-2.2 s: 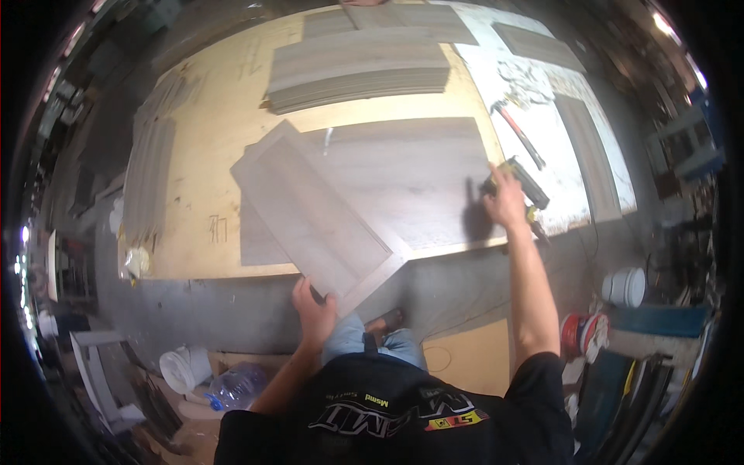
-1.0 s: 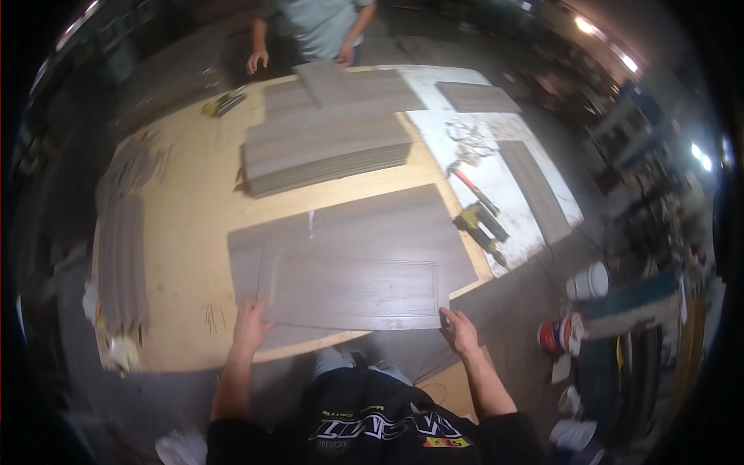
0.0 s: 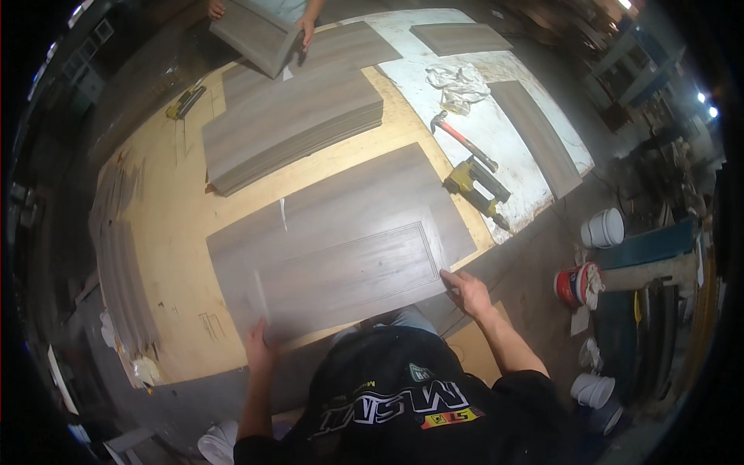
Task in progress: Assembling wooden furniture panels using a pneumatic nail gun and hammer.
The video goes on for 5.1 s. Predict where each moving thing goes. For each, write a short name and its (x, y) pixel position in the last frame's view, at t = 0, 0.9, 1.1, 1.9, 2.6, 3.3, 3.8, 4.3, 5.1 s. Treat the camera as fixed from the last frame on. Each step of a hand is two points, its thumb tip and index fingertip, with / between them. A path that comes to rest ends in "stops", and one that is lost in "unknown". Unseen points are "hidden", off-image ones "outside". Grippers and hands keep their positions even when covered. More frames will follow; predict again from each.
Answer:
gray wood-grain framed cabinet door: (346, 277) (357, 279) (328, 240) (338, 260) (342, 265) (346, 267) (339, 266) (336, 264) (313, 283)
left hand: (276, 344)/(261, 321) (261, 353)/(247, 343) (223, 287)/(217, 284) (283, 315)/(257, 299) (286, 339)/(267, 320) (256, 298)/(249, 299) (251, 279)/(248, 275) (249, 283)/(244, 277) (290, 339)/(292, 333)
right hand: (451, 293)/(443, 274) (478, 252)/(480, 221) (444, 187)/(450, 167) (429, 228)/(428, 206) (448, 254)/(441, 239) (425, 209)/(431, 201) (421, 192)/(415, 181) (415, 192)/(408, 182) (258, 259)/(255, 255)

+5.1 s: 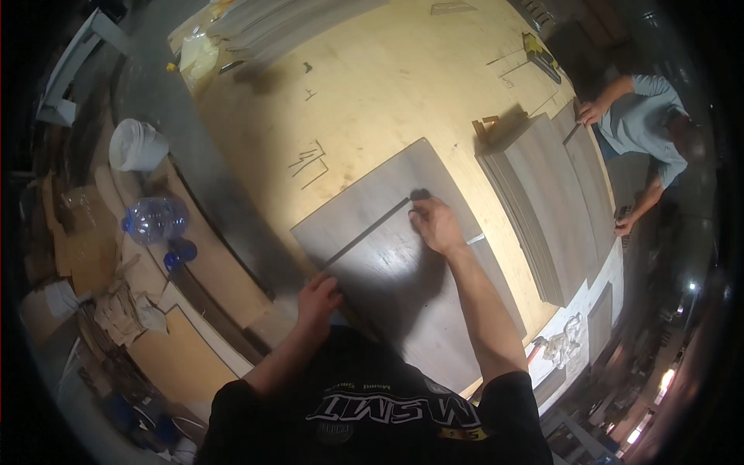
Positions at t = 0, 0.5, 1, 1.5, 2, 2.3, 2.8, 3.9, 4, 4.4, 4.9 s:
gray wood-grain framed cabinet door: (407, 296) (407, 298) (425, 297) (422, 316) (441, 331) (449, 343) (457, 349) (414, 308) (412, 306) (421, 311) (414, 298)
left hand: (331, 280)/(333, 271) (336, 280)/(339, 269) (357, 249)/(363, 219) (473, 308)/(478, 302) (487, 322)/(489, 316) (489, 322)/(492, 317) (490, 329)/(493, 335) (316, 245)/(312, 238) (305, 257)/(304, 247) (304, 262)/(328, 236) (323, 250)/(346, 219)
right hand: (414, 215)/(415, 205) (415, 216)/(417, 205) (439, 313)/(456, 299) (427, 382)/(425, 380) (432, 373)/(424, 367) (435, 378)/(429, 373) (434, 383)/(440, 377) (446, 379)/(452, 375) (434, 387)/(444, 382) (432, 387)/(442, 383) (457, 387)/(470, 380)

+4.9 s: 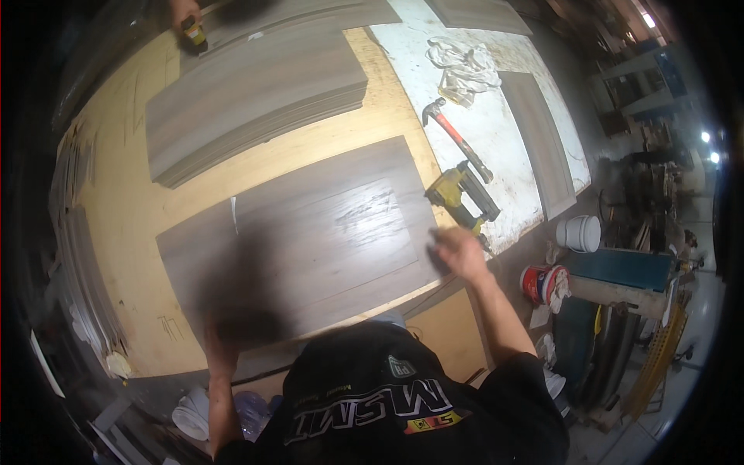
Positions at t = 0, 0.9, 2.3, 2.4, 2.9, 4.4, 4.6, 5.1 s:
gray wood-grain framed cabinet door: (320, 258) (316, 259) (314, 260) (310, 261) (312, 271) (319, 280) (316, 283) (292, 288)
yellow and black pneumatic nail gun: (462, 198) (426, 194) (421, 197) (434, 219) (465, 288) (447, 269) (455, 275) (412, 322)
left hand: (233, 338)/(212, 314) (203, 287)/(198, 285) (203, 285)/(198, 283) (219, 289)/(208, 280) (396, 287)/(397, 260) (400, 274)/(399, 253) (392, 278)/(389, 257) (246, 329)/(231, 320)
right hand: (439, 249)/(439, 230) (415, 195)/(407, 170) (403, 200)/(397, 170) (423, 224)/(419, 185) (455, 289)/(454, 257) (436, 278)/(426, 246) (442, 284)/(434, 248) (408, 336)/(389, 304)

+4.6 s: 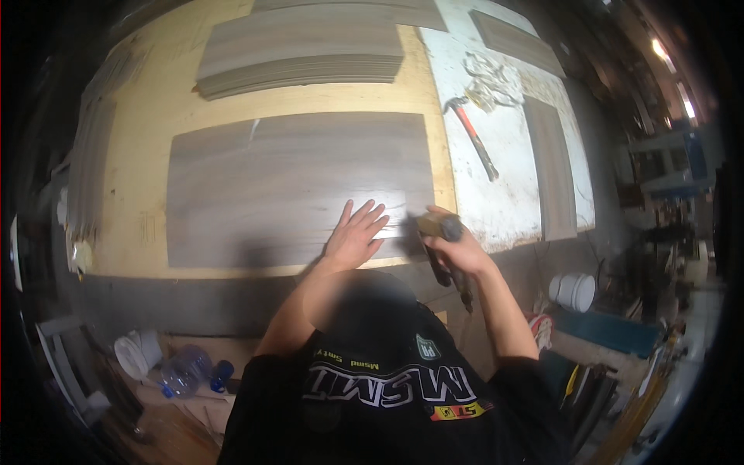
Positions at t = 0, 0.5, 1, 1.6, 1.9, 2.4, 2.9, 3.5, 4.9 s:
gray wood-grain framed cabinet door: (302, 221) (278, 223) (253, 215) (241, 208) (235, 212) (239, 212) (241, 213) (251, 203) (247, 202)
yellow and black pneumatic nail gun: (442, 241) (386, 276) (217, 243) (209, 238) (204, 232) (199, 228) (222, 211) (211, 149) (214, 145)
left hand: (377, 240)/(381, 217) (218, 252)/(207, 236) (208, 248)/(204, 235) (212, 247)/(208, 235) (206, 247)/(203, 240) (209, 242)/(207, 244) (208, 226)/(208, 226) (207, 189)/(208, 192) (206, 190)/(206, 192)
right hand: (426, 244)/(427, 212) (378, 291)/(367, 254) (213, 262)/(205, 234) (204, 254)/(200, 228) (197, 249)/(197, 225) (193, 244)/(191, 221) (209, 226)/(215, 189) (195, 158)/(204, 140) (196, 154)/(207, 138)

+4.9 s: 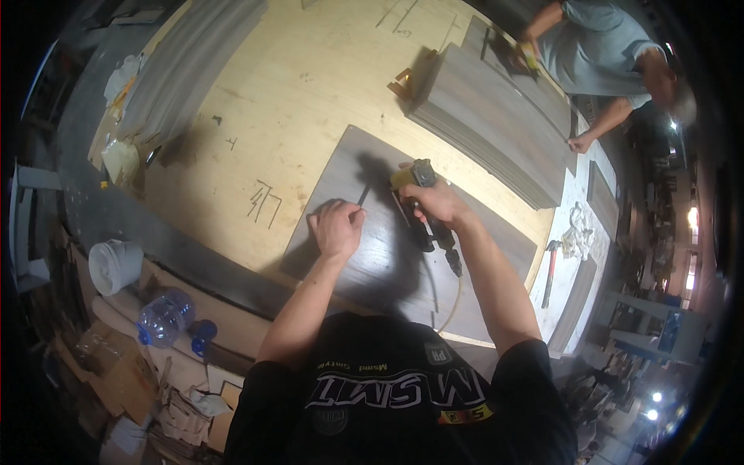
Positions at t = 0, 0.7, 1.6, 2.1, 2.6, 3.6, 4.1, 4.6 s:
gray wood-grain framed cabinet door: (407, 256) (423, 267) (424, 269) (423, 265) (424, 266) (424, 266) (424, 265) (468, 274)
yellow and black pneumatic nail gun: (418, 193) (461, 341) (479, 340) (465, 330) (509, 297) (521, 284) (543, 325) (543, 325)
left hand: (361, 213)/(358, 212) (357, 273)/(358, 241) (413, 305)/(430, 278) (412, 308)/(432, 280) (377, 293)/(390, 262) (363, 288)/(371, 257) (319, 271)/(327, 245) (327, 235)/(323, 207)
right hand: (402, 193)/(401, 170) (441, 347)/(454, 315) (449, 345)/(459, 313) (441, 336)/(453, 306) (487, 289)/(494, 264) (501, 274)/(514, 257) (481, 312)/(495, 306) (530, 320)/(534, 312)

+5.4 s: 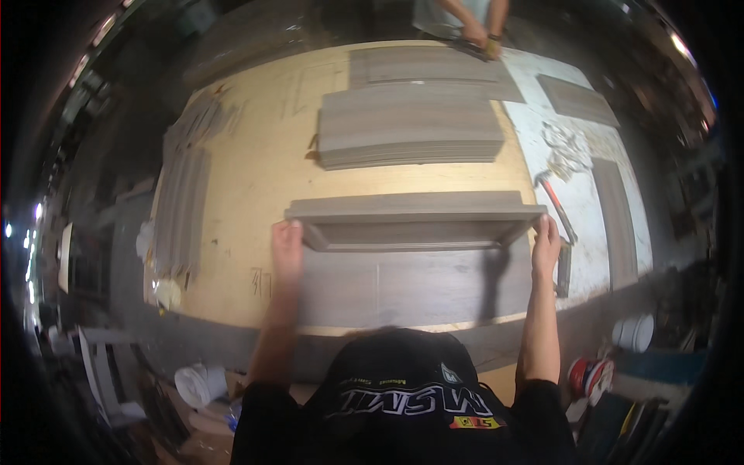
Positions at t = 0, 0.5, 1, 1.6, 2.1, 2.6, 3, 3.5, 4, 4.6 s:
gray wood-grain framed cabinet door: (413, 228) (407, 252) (409, 260) (403, 243) (405, 284) (405, 275) (407, 276) (413, 276) (408, 279) (374, 274)
yellow and black pneumatic nail gun: (563, 265) (563, 265) (563, 265) (563, 265) (563, 265) (553, 254) (556, 266) (522, 275) (514, 271) (292, 287)
left hand: (294, 224)/(293, 222) (315, 256)/(310, 245) (327, 287)/(312, 270) (285, 236)/(298, 234) (292, 302)/(293, 298) (299, 288)/(297, 288) (300, 285)/(301, 287) (307, 284)/(303, 284) (308, 288)/(301, 286) (324, 293)/(318, 293)
right hand: (540, 218)/(539, 215) (506, 241)/(513, 238) (501, 275)/(513, 260) (521, 226)/(513, 230) (519, 272)/(512, 272) (535, 258)/(554, 243) (551, 264)/(560, 235) (516, 273)/(516, 254) (512, 267)/(514, 242) (315, 289)/(311, 267)

